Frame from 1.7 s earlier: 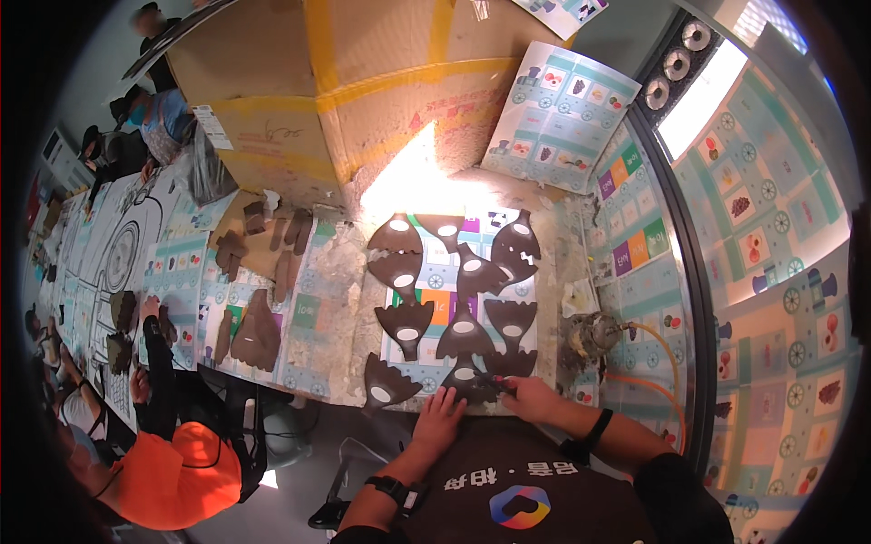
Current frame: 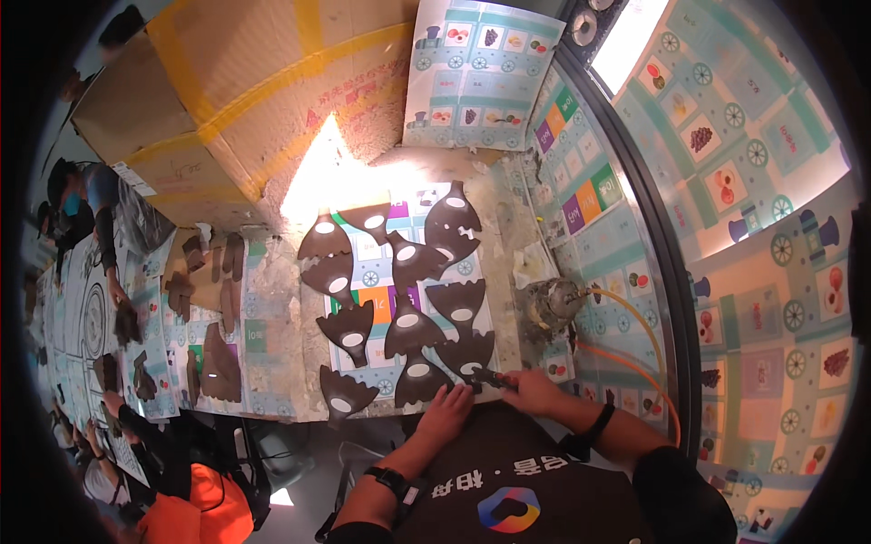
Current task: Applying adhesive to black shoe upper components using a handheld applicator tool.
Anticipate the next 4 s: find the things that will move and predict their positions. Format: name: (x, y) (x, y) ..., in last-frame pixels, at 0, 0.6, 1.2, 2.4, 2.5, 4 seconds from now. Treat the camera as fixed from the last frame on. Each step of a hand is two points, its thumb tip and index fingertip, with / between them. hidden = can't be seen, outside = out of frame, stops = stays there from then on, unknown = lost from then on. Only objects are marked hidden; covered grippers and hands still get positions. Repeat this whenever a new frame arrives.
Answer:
handheld adhesive spray gun: (498, 379) (503, 371) (509, 370) (503, 379) (505, 376) (496, 328)
right hand: (504, 391)/(505, 384) (507, 383)/(511, 376) (512, 382)/(519, 375) (512, 392)/(516, 383) (513, 389)/(518, 379) (498, 340)/(502, 337)

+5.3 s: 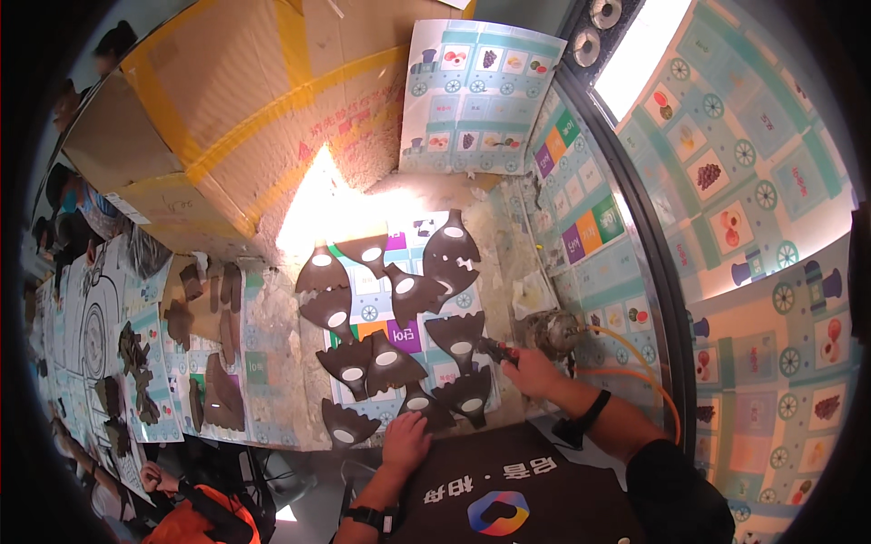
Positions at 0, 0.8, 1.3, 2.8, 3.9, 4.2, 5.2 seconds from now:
handheld adhesive spray gun: (501, 354) (499, 353) (492, 354) (539, 400) hidden hidden (546, 414)
right hand: (503, 364)/(508, 362) (503, 363)/(508, 362) (495, 366)/(498, 364) (530, 416)/(547, 392) (466, 312)/(461, 290) (461, 308)/(459, 291) (459, 388)/(459, 378)

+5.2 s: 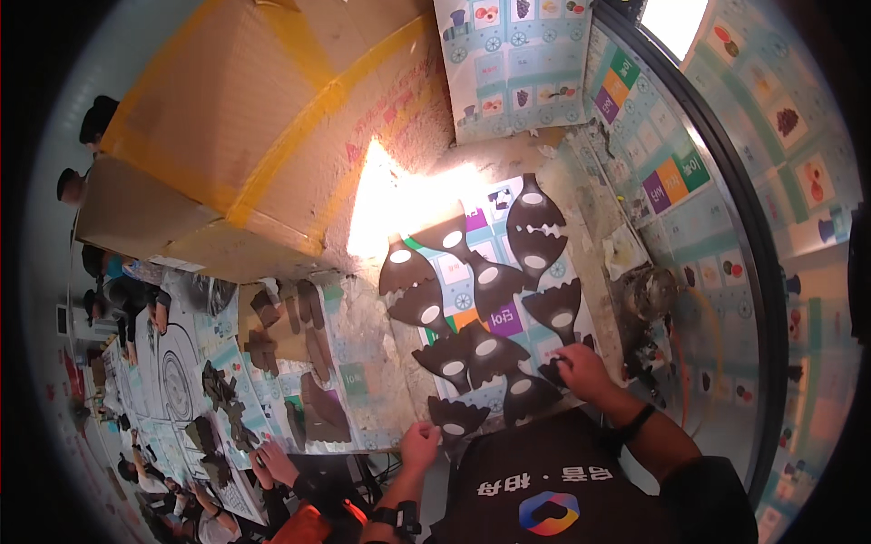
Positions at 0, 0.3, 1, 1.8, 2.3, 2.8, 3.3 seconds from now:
colorful printed backing sheet: (482, 307) (482, 307) (482, 307) (491, 306) (492, 308) (490, 313) (480, 325)
black shoe upper piece: (491, 354) (494, 354) (507, 341) (507, 341) (506, 339) (506, 349) (496, 378)
black shoe upper piece: (448, 359) (448, 359) (448, 359) (448, 359) (447, 360) (450, 371) (437, 401)
black shoe upper piece: (457, 419) (459, 417) (472, 410) (471, 402) (472, 405) (472, 411) (469, 434)
black shoe upper piece: (527, 394) (527, 394) (527, 394) (527, 394) (529, 394) (530, 406) (520, 432)
left hand: (437, 429)/(428, 428) (447, 422)/(434, 420) (453, 412)/(452, 415) (440, 400)/(442, 401) (438, 400)/(438, 399) (448, 402)/(442, 386) (439, 431)/(435, 416)
right hand: (563, 362)/(562, 351) (521, 351)/(530, 344) (549, 339)/(555, 334) (604, 356)/(607, 350) (598, 349)/(601, 350) (599, 359)/(592, 348) (592, 380)/(585, 371)

